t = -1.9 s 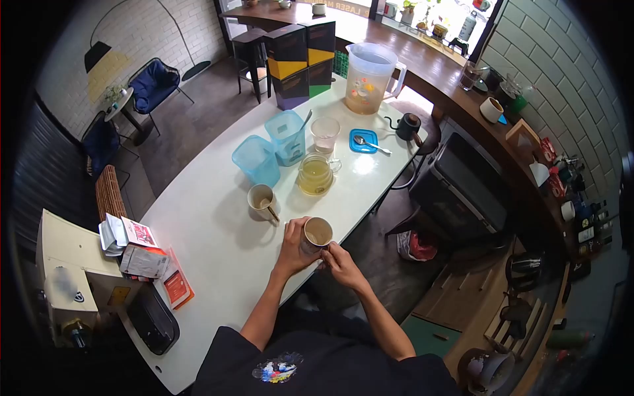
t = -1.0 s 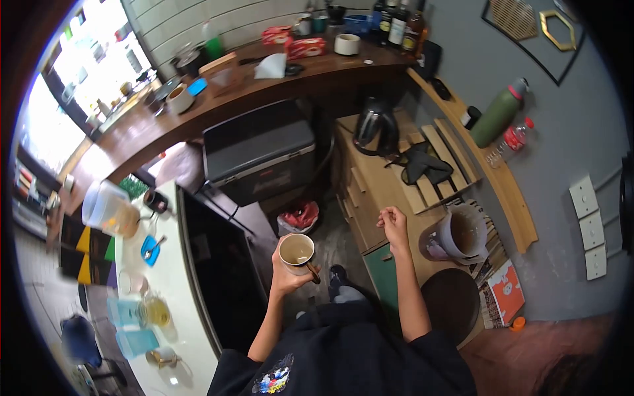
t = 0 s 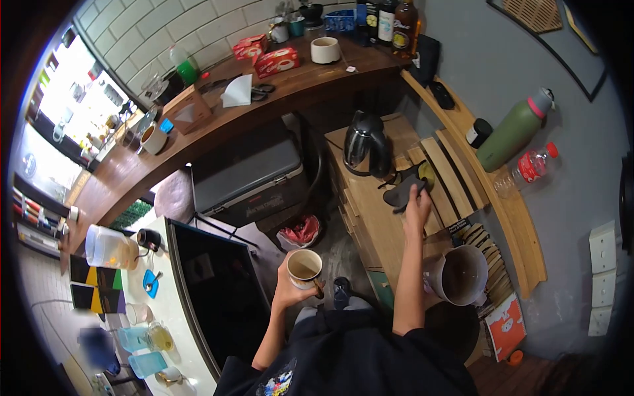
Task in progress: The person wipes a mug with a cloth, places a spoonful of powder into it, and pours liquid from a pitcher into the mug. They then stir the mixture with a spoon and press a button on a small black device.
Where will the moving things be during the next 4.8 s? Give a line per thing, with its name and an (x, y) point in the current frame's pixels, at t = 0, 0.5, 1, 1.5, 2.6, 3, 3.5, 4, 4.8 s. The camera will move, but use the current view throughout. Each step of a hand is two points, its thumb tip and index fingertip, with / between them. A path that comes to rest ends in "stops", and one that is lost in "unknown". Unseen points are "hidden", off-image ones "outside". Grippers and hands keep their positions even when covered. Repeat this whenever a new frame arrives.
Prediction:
white and gold mug: (303, 268) (294, 272) (288, 284) (296, 284) (286, 303) (291, 318) (289, 320) (270, 302) (261, 291)
gray and olive-green cloth: (409, 185) (316, 269) (316, 266) (322, 287) (298, 276) (282, 295) (259, 301) (274, 284) (293, 289)
left hand: (322, 284)/(308, 254) (303, 287)/(288, 252) (291, 291)/(283, 263) (295, 293)/(293, 264) (292, 321)/(296, 292) (287, 341)/(302, 318) (289, 328)/(289, 304) (286, 312)/(266, 293) (276, 290)/(252, 269)
right hand: (418, 186)/(416, 188) (318, 267)/(325, 271) (303, 282)/(307, 270) (307, 280)/(326, 281) (294, 284)/(295, 274) (284, 304)/(286, 295) (275, 302)/(273, 298) (279, 283)/(264, 267) (280, 288)/(273, 268)

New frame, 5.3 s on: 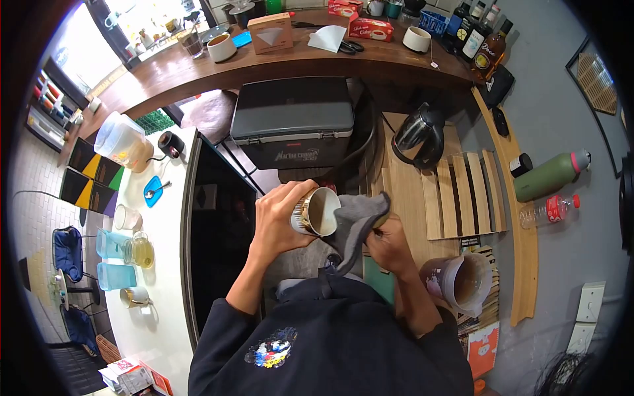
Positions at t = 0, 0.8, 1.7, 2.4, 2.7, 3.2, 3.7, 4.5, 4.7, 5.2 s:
white and gold mug: (315, 212) (305, 214) hidden (286, 203) (288, 214) (299, 213) (296, 222) (300, 221) (306, 221) (308, 222)
gray and olive-green cloth: (355, 226) (327, 231) (311, 215) (349, 218) (374, 227) (331, 239) (313, 264) (323, 258) (319, 272) (342, 247)
left hand: (318, 225)/(315, 187) (312, 218)/(305, 187) (320, 217)/(311, 188) (299, 208)/(284, 171) (302, 205)/(285, 178) (307, 205)/(303, 191) (307, 218)/(301, 198) (317, 217)/(308, 199) (323, 218)/(312, 200) (320, 212)/(320, 202)
right hand: (352, 227)/(351, 222) (328, 232)/(337, 244) (331, 224)/(327, 256) (342, 236)/(341, 222) (375, 228)/(376, 208) (329, 256)/(333, 246) (314, 294)/(304, 265) (319, 297)/(310, 264) (309, 298)/(299, 269) (338, 269)/(332, 248)

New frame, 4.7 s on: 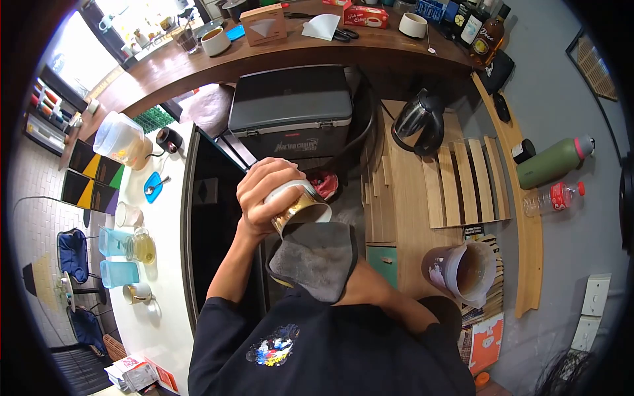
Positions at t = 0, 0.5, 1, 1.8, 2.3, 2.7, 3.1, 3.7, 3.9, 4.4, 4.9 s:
gray and olive-green cloth: (314, 260) (339, 236) (315, 240) (306, 230) (321, 219) (319, 218) (300, 213) (314, 216) (323, 220) (308, 227) (344, 217)
left hand: (317, 205)/(304, 186) (313, 199)/(312, 187) (308, 202)/(299, 176) (313, 206)/(311, 186) (304, 207)/(306, 186) (307, 217)/(312, 179) (315, 201)/(319, 175) (311, 212)/(319, 180) (298, 217)/(319, 182) (290, 211)/(305, 177) (300, 206)/(300, 172)
right hand: (304, 288)/(293, 258) (335, 258)/(328, 237) (310, 270)/(305, 241) (294, 265)/(291, 238) (329, 234)/(331, 235) (330, 232)/(332, 224) (314, 238)/(305, 223) (339, 219)/(339, 211) (340, 215)/(342, 215) (323, 238)/(329, 230) (339, 244)/(331, 214)

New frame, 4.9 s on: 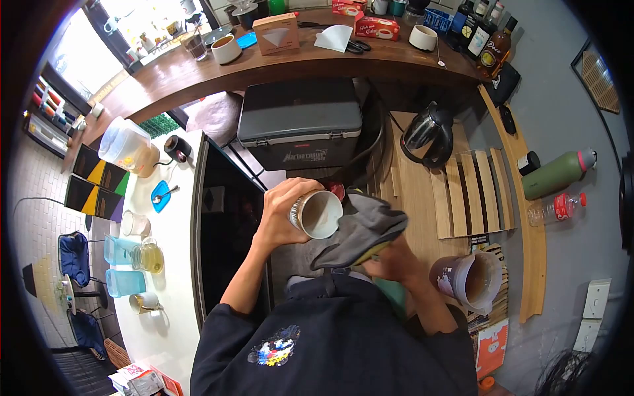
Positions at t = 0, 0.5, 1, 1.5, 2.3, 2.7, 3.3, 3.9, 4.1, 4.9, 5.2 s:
gray and olive-green cloth: (362, 232) (352, 227) (338, 221) (339, 218) (312, 226) (315, 216) (328, 220) (339, 210) (347, 207) (366, 221) (339, 211)
left hand: (320, 222)/(321, 189) (317, 220)/(322, 182) (305, 218)/(323, 183) (308, 214)/(325, 182) (323, 213)/(326, 180) (322, 219)/(322, 191) (299, 215)/(321, 181) (306, 215)/(318, 180) (316, 219)/(325, 181) (328, 235)/(328, 182) (326, 236)/(336, 186)
right hand: (356, 258)/(350, 229) (365, 246)/(352, 225) (346, 243)/(353, 241) (352, 235)/(360, 237) (328, 258)/(310, 230) (333, 235)/(320, 217) (346, 227)/(341, 221) (353, 228)/(358, 227) (353, 226)/(360, 225) (373, 244)/(369, 229) (369, 218)/(373, 219)

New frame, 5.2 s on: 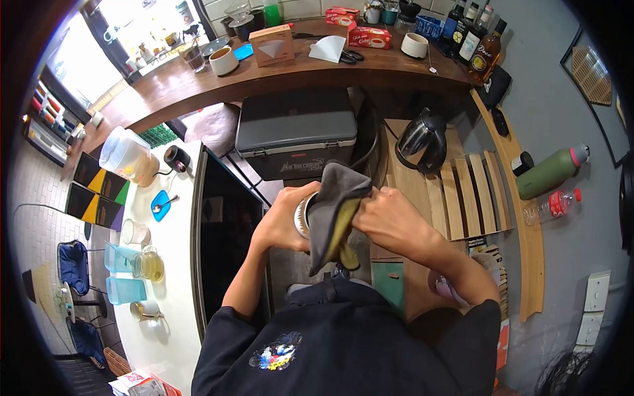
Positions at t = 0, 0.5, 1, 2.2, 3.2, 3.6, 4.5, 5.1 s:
white and gold mug: (307, 215) (297, 218) (294, 219) (292, 221) (304, 224) (318, 220) (315, 212) (304, 205)
gray and olive-green cloth: (335, 217) (320, 233) (320, 233) (360, 238) (336, 251) (330, 245) (334, 242) (441, 210)
left hand: (323, 241)/(331, 193) (304, 237)/(303, 209) (304, 236)/(303, 211) (292, 252)/(305, 195) (306, 240)/(313, 195) (324, 236)/(331, 197) (316, 231)/(323, 190) (325, 229)/(321, 187)
right hand: (364, 223)/(368, 224) (345, 210)/(337, 210) (346, 213)/(335, 211) (357, 254)/(347, 225) (341, 282)/(336, 269) (338, 268)/(342, 258) (346, 254)/(348, 246) (442, 221)/(448, 206)

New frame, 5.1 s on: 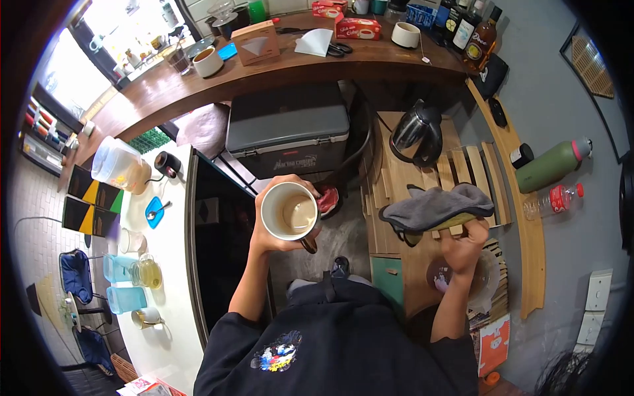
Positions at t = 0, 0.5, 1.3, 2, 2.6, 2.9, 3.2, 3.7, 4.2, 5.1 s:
white and gold mug: (290, 212) (330, 218) (344, 229) (189, 289) (169, 310) (168, 308) (163, 305) stops
gray and olive-green cloth: (436, 210) (434, 214) (479, 196) (479, 196) hidden hidden hidden hidden hidden hidden
left hand: (313, 236)/(307, 192) (343, 245)/(350, 204) (353, 229)/(354, 202) (205, 282)/(179, 275) (180, 307)/(160, 304) (175, 299)/(159, 300) (172, 297)/(155, 297) (167, 291)/(151, 295) stops
right hand: (437, 222)/(444, 206) (447, 219)/(451, 215) (400, 189)/(398, 180) (212, 258)/(209, 254) (178, 271)/(185, 270) (150, 254)/(151, 251) (145, 257)/(153, 259) (145, 250)/(157, 252) stops

